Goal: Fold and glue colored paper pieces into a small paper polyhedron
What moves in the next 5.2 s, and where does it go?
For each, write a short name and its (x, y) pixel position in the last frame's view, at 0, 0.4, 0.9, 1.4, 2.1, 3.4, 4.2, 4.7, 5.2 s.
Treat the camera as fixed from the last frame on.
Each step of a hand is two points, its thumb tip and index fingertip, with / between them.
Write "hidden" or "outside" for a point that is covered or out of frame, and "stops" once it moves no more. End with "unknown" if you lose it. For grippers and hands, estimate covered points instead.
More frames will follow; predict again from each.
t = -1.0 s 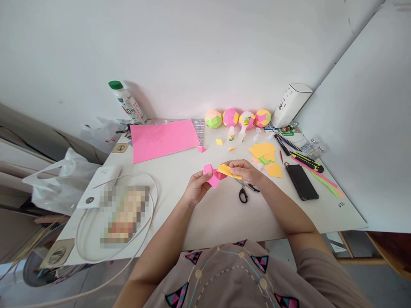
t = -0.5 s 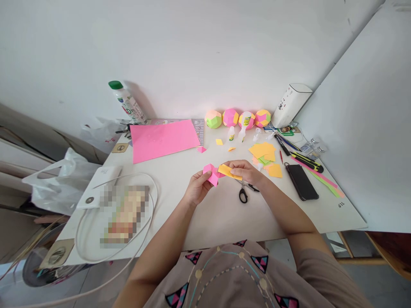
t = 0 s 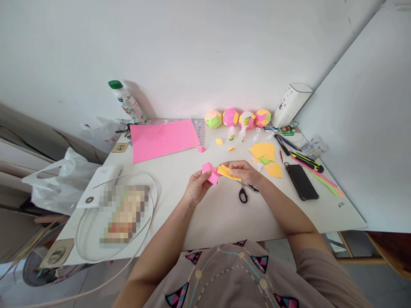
folded orange paper strip: (227, 172) (227, 174) (226, 167) (216, 168) (215, 173) (221, 172) (219, 172) (221, 175) (221, 174)
left hand: (211, 170)/(213, 174) (201, 166)/(211, 164) (212, 172)/(213, 171) (215, 174)/(218, 170) (215, 174)/(215, 173) (216, 177)/(216, 174) stops
right hand: (229, 172)/(236, 176) (229, 174)/(235, 180) (228, 167)/(231, 174) (225, 169)/(221, 172) (223, 174)/(219, 178) (226, 172)/(225, 174) (223, 173)/(224, 176) stops

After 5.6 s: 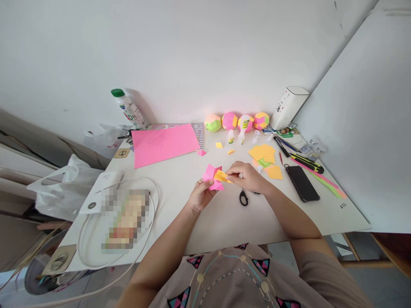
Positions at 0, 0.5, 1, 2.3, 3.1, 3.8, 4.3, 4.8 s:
partly assembled pink paper polyhedron: (213, 178) (210, 177) (204, 172) (212, 183) (218, 188) stops
folded orange paper strip: (222, 176) (238, 158) (215, 186) (224, 185) (226, 194) stops
left hand: (214, 180)/(215, 176) (211, 179)/(211, 178) (209, 176)/(214, 177) (205, 170)/(213, 180) (214, 177)/(219, 180) (213, 176)/(216, 182) (216, 178)/(217, 186) (217, 178)/(218, 186)
right hand: (227, 176)/(226, 181) (243, 160)/(244, 165) (223, 187)/(220, 190) (230, 184)/(228, 186) (232, 189)/(227, 193) (233, 191)/(231, 199) (233, 190)/(230, 197) (233, 191)/(231, 194)

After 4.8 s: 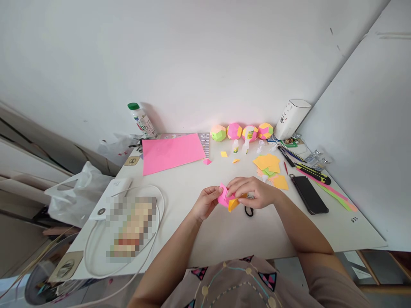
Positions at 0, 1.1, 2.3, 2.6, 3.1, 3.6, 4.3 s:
folded orange paper strip: (232, 204) (234, 201) (235, 196) (234, 169) (212, 158) (238, 178) (234, 180)
small folded pink paper piece: (207, 162) (207, 162) (207, 162) (207, 162) (207, 160) (232, 181) (233, 185)
left hand: (223, 187)/(224, 195) (225, 188)/(225, 196) (224, 189)/(224, 196) (221, 185)/(219, 193) (214, 187)/(212, 193) (220, 196)/(227, 199) (224, 198)/(229, 203)
right hand: (239, 200)/(236, 204) (239, 199)/(238, 202) (240, 194)/(237, 196) (234, 169)/(230, 170) (208, 158)/(212, 159) (241, 179)/(237, 182) (235, 180)/(236, 184)

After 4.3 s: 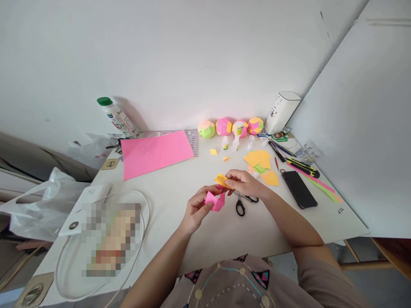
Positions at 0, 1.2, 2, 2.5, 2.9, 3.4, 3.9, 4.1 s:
left hand: (212, 202)/(218, 206) (205, 198)/(211, 191) (202, 196)/(209, 189) (202, 198)/(209, 192) (203, 199)/(212, 191) (202, 199)/(210, 196) stops
right hand: (224, 181)/(225, 185) (226, 183)/(216, 184) (228, 183)/(220, 186) (228, 182)/(224, 184) (230, 178)/(229, 179) (225, 182)/(225, 185) stops

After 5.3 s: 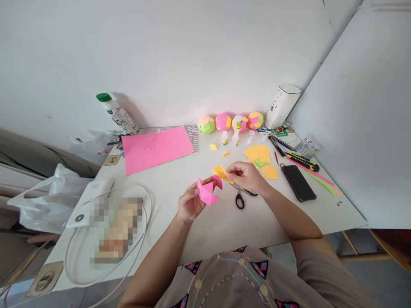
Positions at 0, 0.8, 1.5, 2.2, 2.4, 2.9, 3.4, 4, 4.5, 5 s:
folded orange paper strip: (221, 173) (214, 177) (218, 179) (229, 166) (231, 164) (229, 166) (233, 161) (234, 159) stops
left hand: (199, 188)/(205, 186) (198, 185)/(201, 185) (198, 186)/(201, 187) (193, 188)/(194, 191) (193, 189)/(193, 195) (199, 192)/(199, 197) (197, 191)/(198, 197) (198, 194)/(201, 197) (203, 196)/(208, 195) (201, 194)/(208, 190)
right hand: (227, 175)/(227, 176) (226, 177)/(221, 179) (228, 175)/(227, 180) (239, 168)/(238, 173) (239, 168)/(241, 171) (235, 172)/(238, 168) (241, 164)/(236, 162) (237, 161)/(237, 157) (222, 188)/(222, 183) (219, 184)/(221, 182)

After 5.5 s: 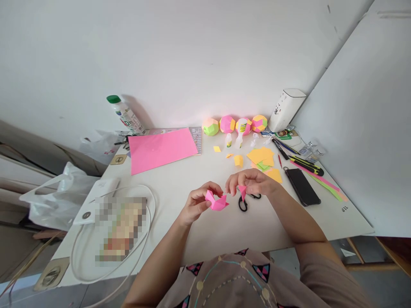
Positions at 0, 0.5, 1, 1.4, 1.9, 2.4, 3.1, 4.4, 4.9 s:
partly assembled pink paper polyhedron: (216, 201) (212, 195) (204, 184) (201, 184) (200, 182) (203, 179) (207, 185) stops
small folded pink paper piece: (242, 191) (232, 197) (223, 200) (220, 203) (216, 206) (215, 203) (218, 193) stops
left hand: (211, 202)/(214, 206) (201, 183)/(216, 186) (201, 185)/(212, 181) (200, 186)/(209, 181) (200, 185)/(206, 185) (205, 185)/(212, 184) (207, 185)/(211, 186) (210, 186)/(216, 185) (210, 186)/(215, 185)
right hand: (246, 192)/(247, 191) (237, 198)/(237, 200) (227, 201)/(228, 204) (224, 203)/(225, 206) (220, 207)/(220, 210) (220, 203)/(220, 206) (223, 192)/(221, 192) stops

